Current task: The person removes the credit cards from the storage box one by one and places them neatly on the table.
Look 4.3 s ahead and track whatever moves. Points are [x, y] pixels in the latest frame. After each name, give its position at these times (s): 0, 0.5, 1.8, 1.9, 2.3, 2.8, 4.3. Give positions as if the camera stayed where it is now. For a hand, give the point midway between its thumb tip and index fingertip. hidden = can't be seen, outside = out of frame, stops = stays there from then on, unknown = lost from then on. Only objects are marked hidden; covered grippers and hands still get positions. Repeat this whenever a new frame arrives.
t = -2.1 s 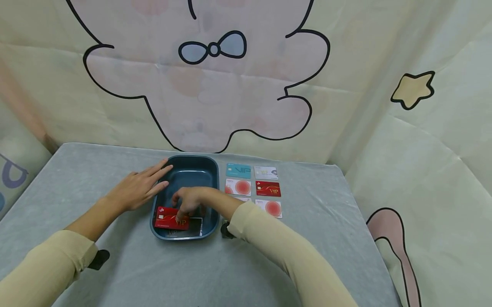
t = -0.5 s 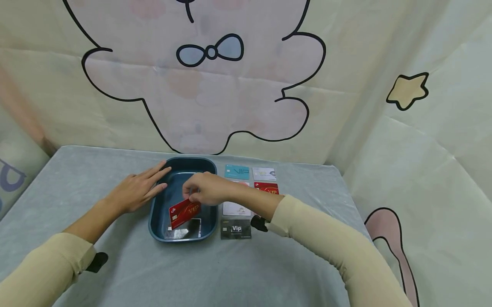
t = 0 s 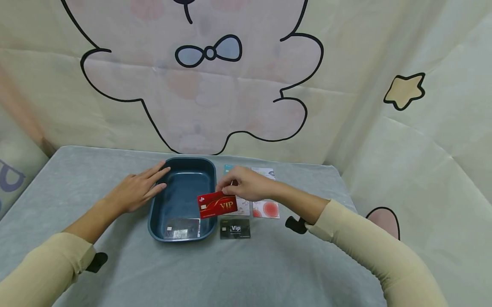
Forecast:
red VIP card: [218, 204] [253, 214] [267, 229] stops
right hand: [221, 194] [256, 205] [274, 221] [275, 221] [276, 219] [254, 199] [181, 215]

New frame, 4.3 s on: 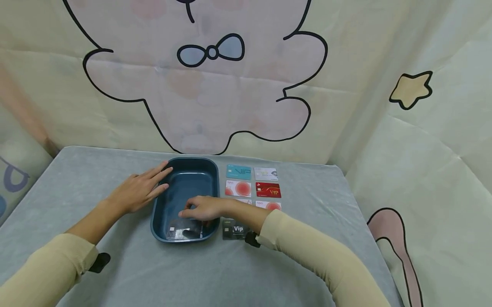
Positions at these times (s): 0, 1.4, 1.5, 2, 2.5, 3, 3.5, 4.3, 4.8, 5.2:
black card with gold VIP lettering: [185, 229] [180, 228] [180, 229] [180, 228] [182, 229] [184, 219] [209, 212] [240, 229] [240, 248] [239, 253]
right hand: [184, 215] [178, 217] [178, 217] [182, 223] [189, 221] [193, 208] [219, 202] [248, 219] [248, 238] [247, 244]

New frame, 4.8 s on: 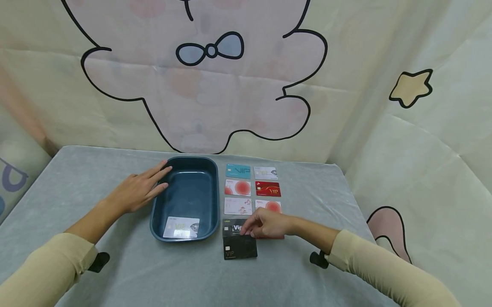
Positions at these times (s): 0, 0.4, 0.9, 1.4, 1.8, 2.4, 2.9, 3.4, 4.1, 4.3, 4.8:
right hand: [247, 237] [247, 243] [246, 246] [248, 238] [234, 211] [198, 214] [190, 223] stops

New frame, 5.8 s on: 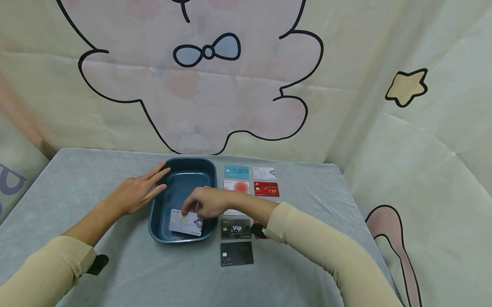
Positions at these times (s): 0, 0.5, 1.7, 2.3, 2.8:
white card with gold VIP lettering: [186, 223] [215, 215] [268, 247] [273, 252] [273, 252]
right hand: [192, 217] [220, 204] [273, 239] [277, 244] [278, 244]

